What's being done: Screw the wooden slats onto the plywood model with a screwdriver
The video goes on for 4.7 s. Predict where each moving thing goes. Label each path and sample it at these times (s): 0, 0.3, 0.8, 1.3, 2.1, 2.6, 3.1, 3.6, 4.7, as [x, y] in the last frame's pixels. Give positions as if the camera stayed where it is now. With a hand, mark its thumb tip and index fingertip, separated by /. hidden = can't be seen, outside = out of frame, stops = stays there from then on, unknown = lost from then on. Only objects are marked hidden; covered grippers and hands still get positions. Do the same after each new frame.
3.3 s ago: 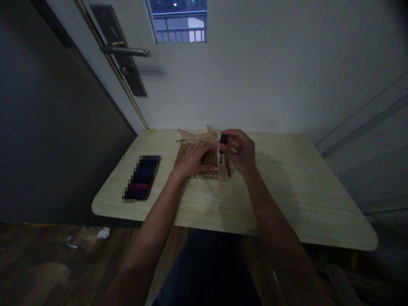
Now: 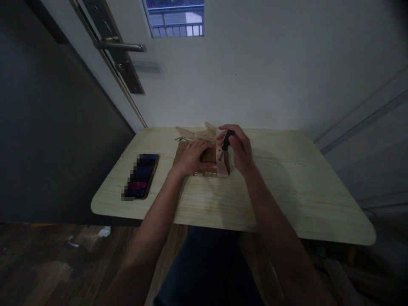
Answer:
right hand: [230, 136]/[219, 129] [220, 139]/[218, 130] [230, 137]/[220, 127] [218, 141]/[228, 132] [221, 139]/[220, 131] [225, 136]/[220, 130] [219, 139]/[223, 132] [221, 138]/[219, 129] [219, 139]/[218, 126]

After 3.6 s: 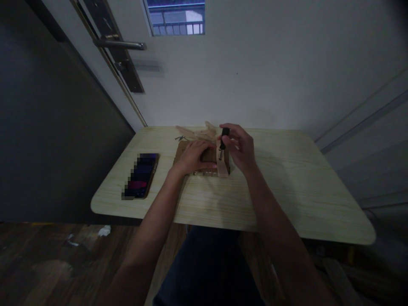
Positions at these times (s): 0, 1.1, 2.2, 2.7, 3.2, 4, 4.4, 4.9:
right hand: [221, 137]/[220, 128] [219, 139]/[218, 126] [229, 135]/[222, 126] [232, 133]/[222, 127] [221, 137]/[224, 129] [221, 138]/[226, 130] [229, 137]/[219, 127] [224, 137]/[228, 122]

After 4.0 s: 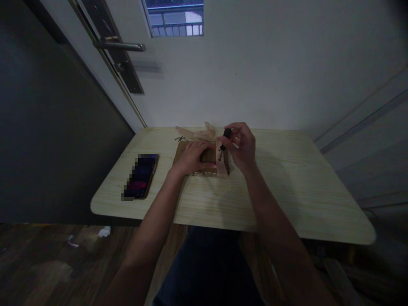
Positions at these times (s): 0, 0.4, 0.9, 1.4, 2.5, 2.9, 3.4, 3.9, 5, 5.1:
black-handled screwdriver: [226, 139] [224, 139] [229, 137] [226, 136] [227, 132] [229, 134] [231, 132] [226, 134] stops
left hand: [217, 168]/[215, 150] [217, 168]/[215, 150] [219, 168]/[216, 149] [221, 165]/[217, 146] [221, 163]/[218, 144] stops
right hand: [220, 138]/[225, 130] [228, 137]/[218, 128] [223, 137]/[227, 123] [227, 137]/[222, 122] [228, 135]/[226, 118] [221, 138]/[229, 122] [221, 138]/[229, 119] [229, 137]/[221, 122] [219, 139]/[221, 126] [219, 138]/[222, 125]

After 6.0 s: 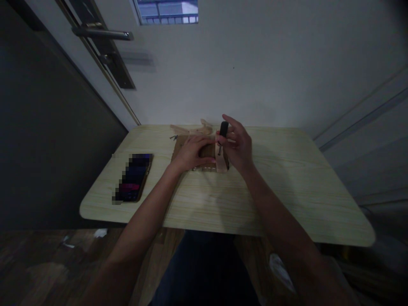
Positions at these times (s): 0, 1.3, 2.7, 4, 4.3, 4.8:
left hand: [216, 162]/[216, 143] [216, 163]/[216, 143] [204, 172]/[216, 150] stops

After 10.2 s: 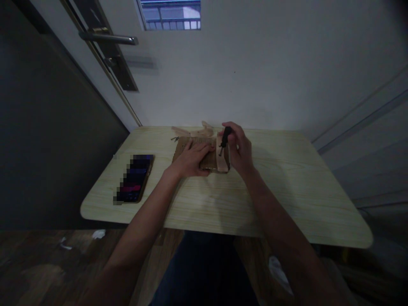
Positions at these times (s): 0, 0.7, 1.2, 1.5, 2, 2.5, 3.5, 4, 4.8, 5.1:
right hand: [229, 137]/[221, 126] [218, 140]/[222, 126] [228, 136]/[221, 123] [218, 139]/[220, 134] [233, 134]/[233, 114] [213, 141]/[221, 136] [221, 137]/[230, 125] [226, 137]/[222, 123] [229, 135]/[224, 123] [221, 138]/[225, 127]

